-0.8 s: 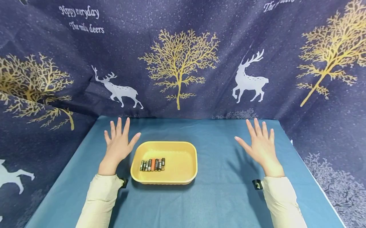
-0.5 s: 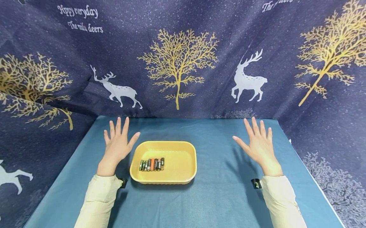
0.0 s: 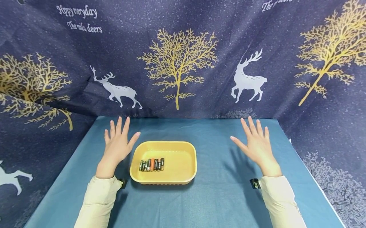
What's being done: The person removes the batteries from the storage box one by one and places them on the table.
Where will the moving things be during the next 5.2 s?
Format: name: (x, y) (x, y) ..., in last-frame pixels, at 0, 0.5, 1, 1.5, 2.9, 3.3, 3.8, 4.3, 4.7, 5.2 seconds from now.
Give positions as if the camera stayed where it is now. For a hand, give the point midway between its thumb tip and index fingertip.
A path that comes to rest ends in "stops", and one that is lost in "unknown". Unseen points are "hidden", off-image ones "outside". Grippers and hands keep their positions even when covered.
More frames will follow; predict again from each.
left hand: (132, 125) (132, 127) (134, 128) (136, 130) (139, 141) (139, 146) stops

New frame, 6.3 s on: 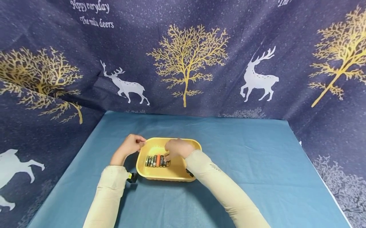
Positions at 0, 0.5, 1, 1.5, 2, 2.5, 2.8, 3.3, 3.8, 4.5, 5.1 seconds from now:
black and copper battery: (168, 163) (168, 162) (168, 161) (168, 161) (168, 156) (171, 154) (176, 154) (190, 153) (203, 152) (209, 158) (207, 161)
right hand: (166, 158) (167, 164) (168, 164) (167, 164) (167, 159) (169, 155) (174, 155) (189, 155) (202, 154) (208, 160) (207, 163)

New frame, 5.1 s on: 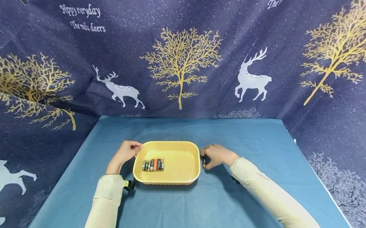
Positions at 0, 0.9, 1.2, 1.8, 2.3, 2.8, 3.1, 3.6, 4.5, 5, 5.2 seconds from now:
right hand: (205, 165) (204, 150) (202, 144) (188, 140) (172, 139) (159, 147) (157, 154) (160, 164) (161, 167) stops

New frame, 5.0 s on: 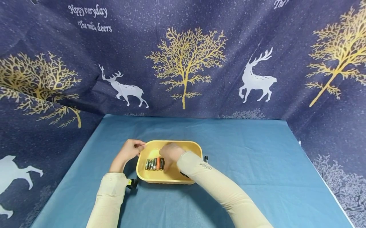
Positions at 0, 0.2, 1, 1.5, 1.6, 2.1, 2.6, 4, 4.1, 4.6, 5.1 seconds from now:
black and silver battery with copper tip: (165, 163) (164, 163) (168, 160) (170, 158) (171, 157) (176, 155) (182, 153) (207, 152) (208, 153) (210, 160) (210, 162)
right hand: (165, 167) (165, 167) (167, 165) (171, 161) (171, 160) (176, 158) (182, 156) (207, 156) (209, 158) (210, 163) (211, 166)

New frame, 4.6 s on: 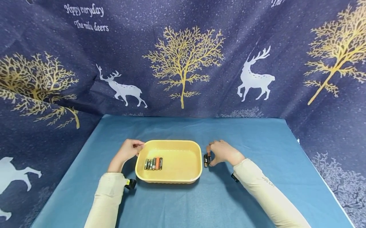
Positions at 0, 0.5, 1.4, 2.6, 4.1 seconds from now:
right hand: (209, 163) (210, 165) (208, 155) (178, 143) (161, 160)

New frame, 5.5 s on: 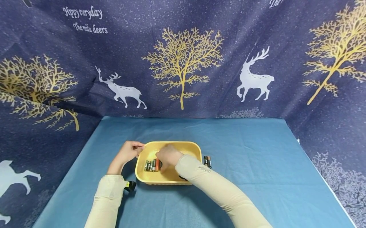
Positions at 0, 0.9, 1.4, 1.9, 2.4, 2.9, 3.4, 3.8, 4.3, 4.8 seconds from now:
black battery: (161, 165) (164, 164) (165, 159) (169, 158) (173, 157) (179, 152) (187, 151) (195, 149) (203, 149) (213, 156)
right hand: (160, 168) (164, 168) (163, 161) (165, 157) (170, 158) (176, 153) (184, 153) (192, 151) (201, 152) (211, 157)

